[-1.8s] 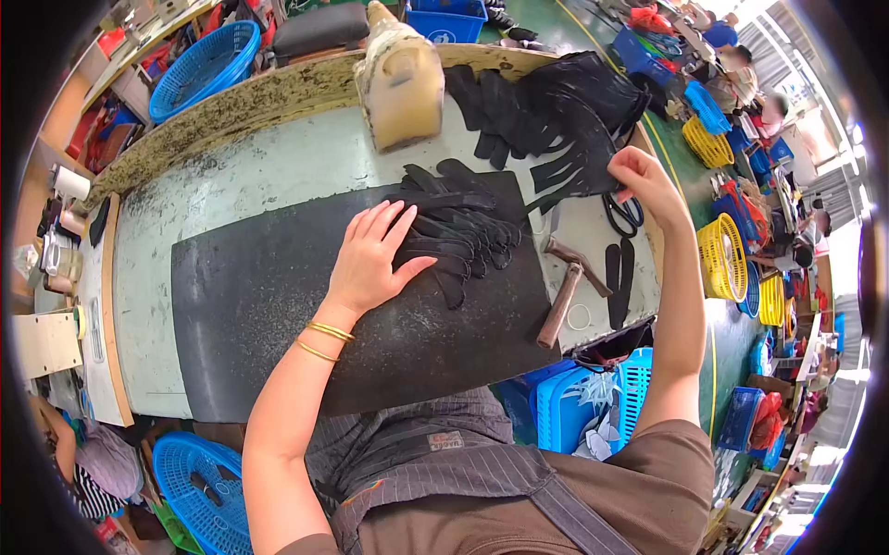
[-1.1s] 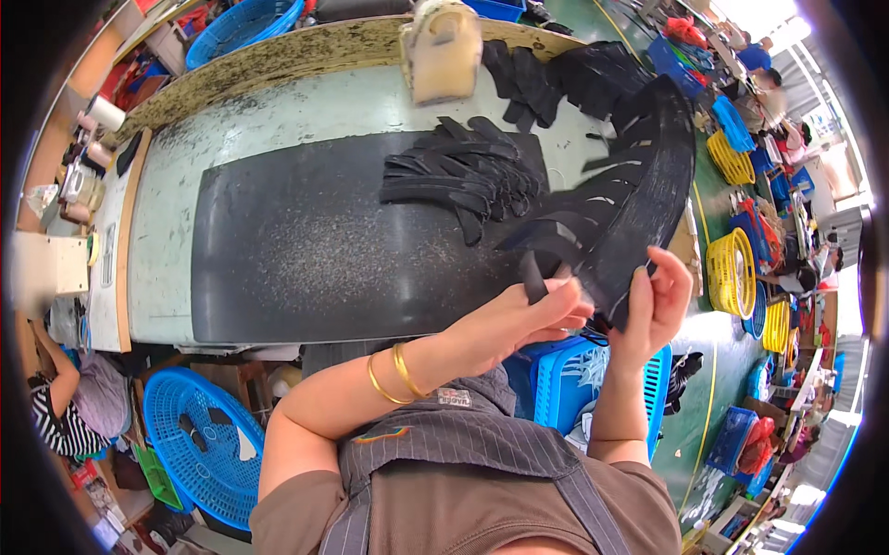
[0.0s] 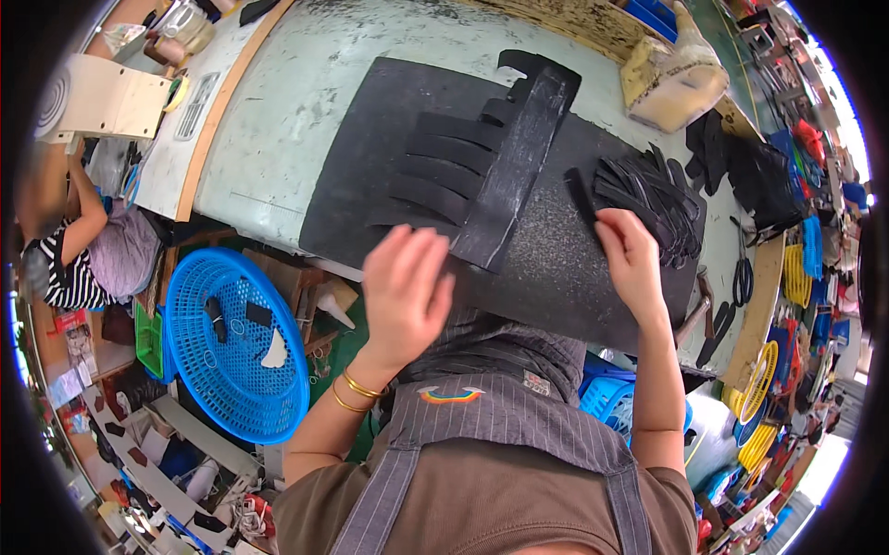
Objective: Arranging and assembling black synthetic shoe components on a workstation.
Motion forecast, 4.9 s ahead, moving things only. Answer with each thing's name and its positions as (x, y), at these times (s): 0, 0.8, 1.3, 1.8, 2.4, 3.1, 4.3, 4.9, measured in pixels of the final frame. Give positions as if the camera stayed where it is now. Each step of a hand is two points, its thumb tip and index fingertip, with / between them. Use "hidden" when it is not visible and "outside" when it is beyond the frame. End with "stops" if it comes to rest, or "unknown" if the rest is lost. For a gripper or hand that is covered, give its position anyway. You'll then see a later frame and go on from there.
black fringed shoe panel: (493, 164) (521, 92) outside (344, 44) (389, 30) stops
stack of black fringed panels: (761, 180) (761, 180) (761, 180) (766, 184) (840, 184) (474, 170) stops
black fringed shoe panel: hidden hidden hidden hidden hidden (464, 167) (263, 46) (319, 53)
narrow black strip: (581, 197) (640, 194) hidden hidden hidden hidden hidden hidden
left hand: (441, 282)/(439, 241) (444, 92)/(460, 77) outside (242, 61)/(266, 40) (315, 103)/(322, 45) (438, 289)/(459, 262) (276, 52)/(277, 15) (526, 157)/(492, 173)
right hand: (599, 228)/(596, 217) (645, 220)/(646, 212) (787, 210)/(804, 239) (789, 217)/(790, 223) unknown

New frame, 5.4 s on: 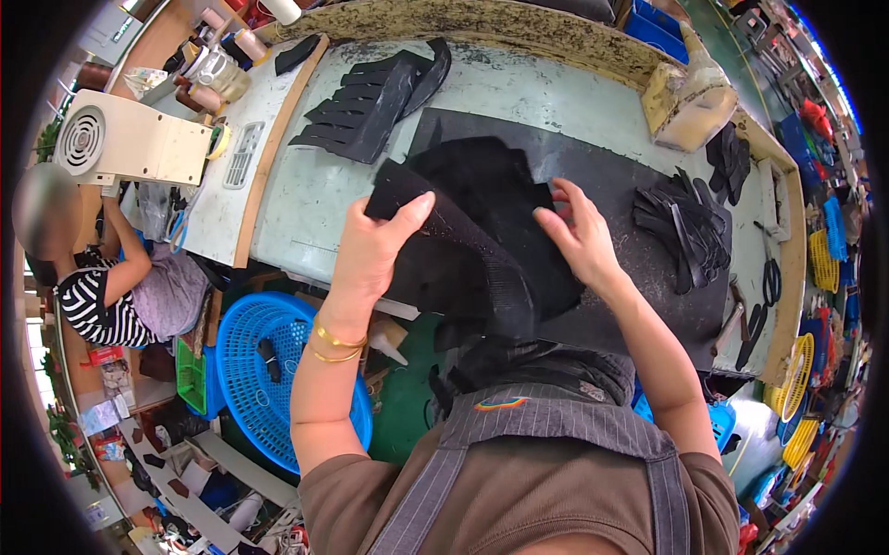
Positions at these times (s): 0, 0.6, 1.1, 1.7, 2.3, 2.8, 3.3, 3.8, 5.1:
stack of black fringed panels: (503, 222) (473, 233) (483, 261) (504, 181) (516, 210) (480, 181) (532, 108) (560, 94) (560, 94)
black fringed shoe panel: (465, 243) (294, 73) (331, 102) stops
black fringed shoe panel: hidden hidden (486, 186) (436, 224) (279, 98) (281, 116) stops
black fringed shoe panel: hidden hidden hidden hidden hidden (529, 143) (424, 75) (429, 166) (525, 236)
narrow black strip: hidden hidden hidden hidden hidden hidden hidden (689, 184) (466, 299)
left hand: (426, 204)/(429, 204) (272, 64)/(257, 58) (476, 176)/(480, 158) (338, 182)/(341, 172) (375, 90)/(365, 66) (556, 179)/(534, 130) (393, 69)/(387, 81) (467, 197)/(457, 191) (498, 350)/(480, 307)
right hand: (533, 217)/(552, 188) (522, 241)/(548, 208) (525, 186)/(528, 182) (556, 173)/(558, 187) (577, 178)/(582, 194) (564, 156)/(559, 144) (579, 99)/(580, 95) (684, 201)/(691, 200) (483, 298)/(491, 287)

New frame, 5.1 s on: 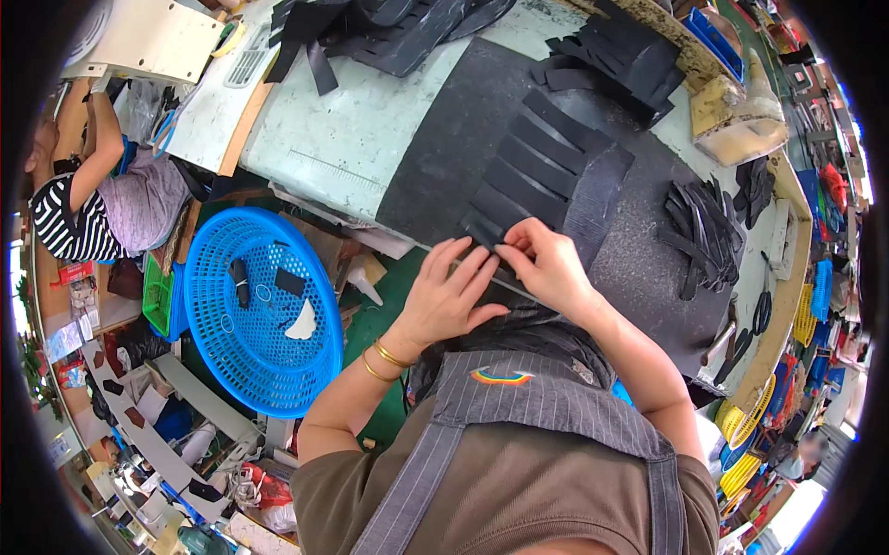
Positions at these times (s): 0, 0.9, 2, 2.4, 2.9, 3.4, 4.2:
narrow black strip: (489, 247) (502, 272) (538, 271) stops
narrow black strip: hidden hidden (668, 239) (583, 216) (511, 239) (528, 248) (546, 254)
left hand: (501, 309)/(492, 259) (491, 299)/(481, 256) (528, 332)/(545, 287) (520, 296)/(508, 228) (499, 277)/(487, 224) (505, 292)/(504, 229) (543, 316)/(555, 252)
right hand: (499, 250)/(508, 240) (525, 263)/(536, 249) (683, 258)/(694, 243) (606, 254)/(605, 243) (526, 238)/(529, 237) (559, 257)/(567, 247) (687, 261)/(696, 247)

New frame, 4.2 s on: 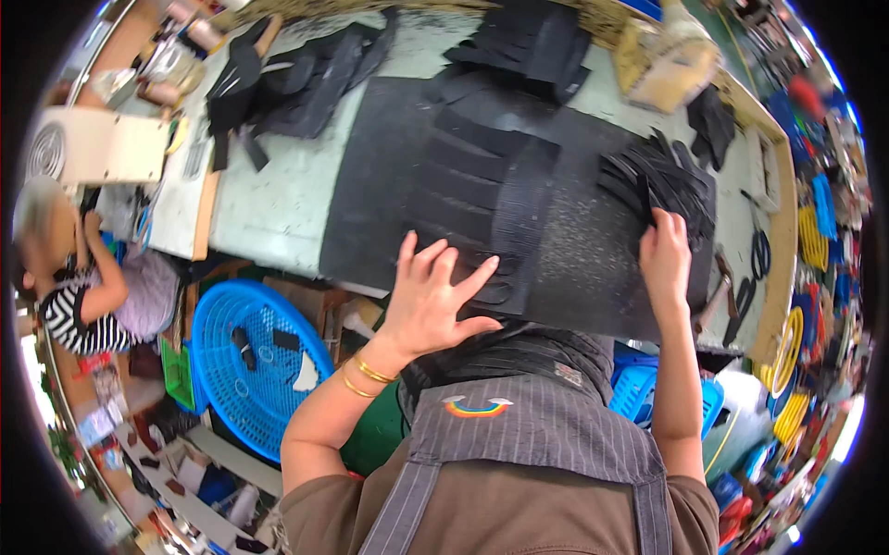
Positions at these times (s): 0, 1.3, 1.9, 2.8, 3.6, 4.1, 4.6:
narrow black strip: (650, 191) (480, 237) stops
narrow black strip: hidden hidden (624, 175) (447, 193) (472, 189) (487, 192) (488, 202)
left hand: (496, 329)/(492, 264) (462, 285)/(445, 223) (501, 290)/(502, 229) (470, 259)/(439, 203) (473, 258)/(439, 205) (483, 257)/(467, 200) (508, 265)/(491, 198)
right hand: (649, 229)/(654, 211) (510, 232)/(516, 222) (641, 195)/(645, 180) (468, 195)/(473, 190) (511, 202)/(518, 192) (532, 204)/(547, 191) (634, 212)/(634, 194)

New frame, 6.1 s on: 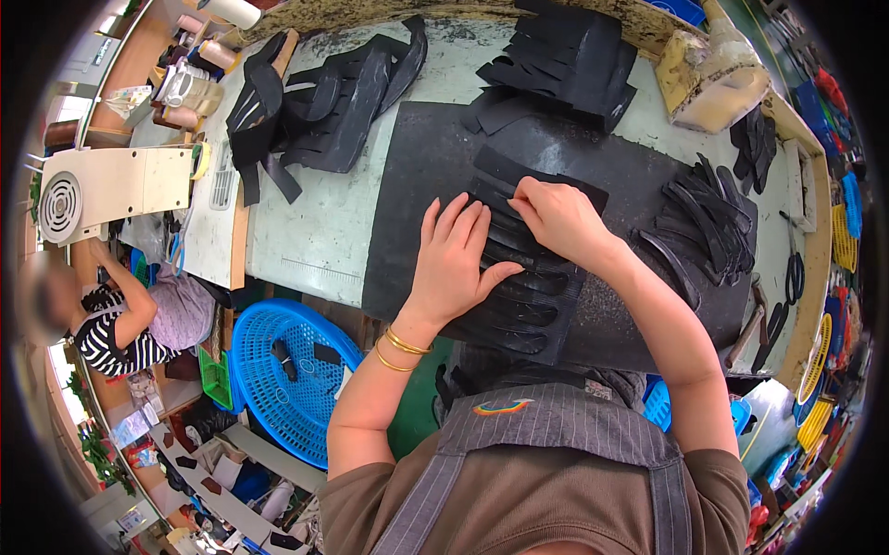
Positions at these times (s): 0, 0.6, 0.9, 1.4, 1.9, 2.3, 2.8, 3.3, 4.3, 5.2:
narrow black strip: (503, 215) (527, 212) (539, 215) stops
narrow black strip: (670, 266) (670, 266) (670, 266) (659, 248) (656, 247) (536, 180) (514, 171) (539, 176) (519, 173) (519, 173)
left hand: (515, 267)/(484, 210) (518, 259)/(489, 212) (532, 273)/(517, 203) (558, 273)/(550, 211) (537, 241)/(518, 180) (527, 241)/(496, 179) (522, 238)/(495, 178) (524, 230)/(497, 177) (556, 242)/(562, 181) (554, 368)/(553, 312)
right hand: (512, 202)/(525, 201) (559, 214)/(569, 200) (570, 215)/(582, 205) (665, 264)/(673, 251) (676, 264)/(678, 248) (565, 195)/(569, 188) (520, 177)/(526, 180) (578, 191)/(585, 181) (602, 232)/(590, 195) (494, 231)/(489, 165)

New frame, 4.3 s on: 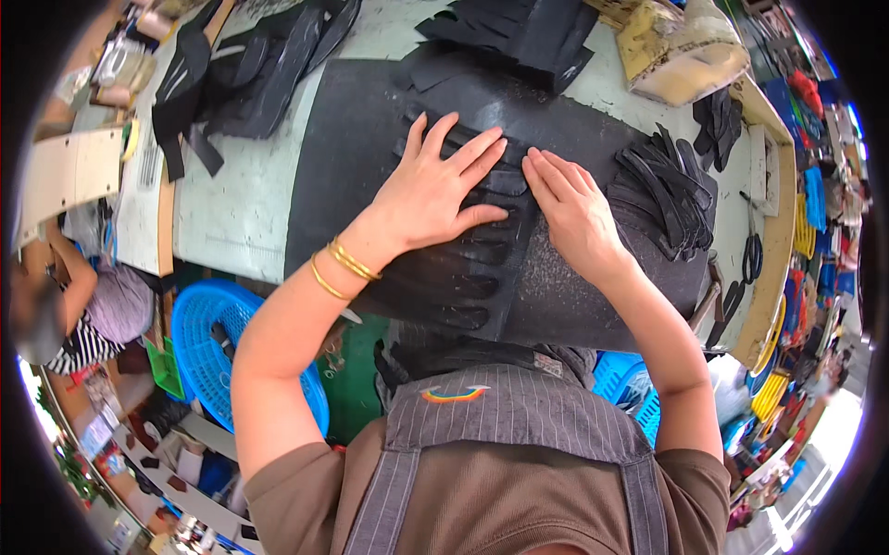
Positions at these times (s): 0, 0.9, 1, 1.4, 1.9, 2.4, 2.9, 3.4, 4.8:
black fringed shoe panel: (465, 233) (465, 233) (465, 233) (465, 233) (447, 228) (245, 221) (226, 207) stops
black fringed shoe panel: hidden hidden hidden hidden hidden hidden (521, 3) (511, 6) (201, 4)
narrow black strip: (442, 312) (442, 312) (442, 312) (416, 298) (383, 280) (160, 264) (185, 219) (185, 219) hidden
narrow black strip: (451, 282) (451, 282) (451, 282) (432, 264) (409, 243) (194, 242) (206, 210) (206, 210) hidden
narrow black strip: (463, 251) (463, 251) (463, 251) (451, 232) (436, 208) (226, 214) (225, 203) (225, 203) hidden
narrow black strip: (479, 222) (479, 222) (479, 222) (464, 212) (444, 199) (228, 205) (239, 199) (246, 194) hidden
narrow black strip: (493, 183) (493, 183) (493, 183) (478, 180) (460, 176) (258, 185) (261, 187) (263, 189) hidden
narrow black strip: (469, 139) (469, 139) (469, 139) (473, 147) (477, 157) (259, 169) hidden hidden hidden
left hand: (491, 208)/(499, 143) (493, 342)/(488, 284) (487, 321)/(467, 254) (466, 274)/(432, 220) (427, 312)/(444, 318) (179, 301)/(178, 288) (256, 145)/(250, 135) (535, 75)/(494, 59) (175, 22)/outside
right hand: (542, 197)/(530, 158) (421, 197)/(416, 125) (423, 170)/(416, 93) (461, 154)/(468, 94) (514, 191)/(511, 164) (256, 249)/(270, 205) (554, 48)/(564, 42) (513, 34)/(515, 37) (508, 69)/(517, 60)

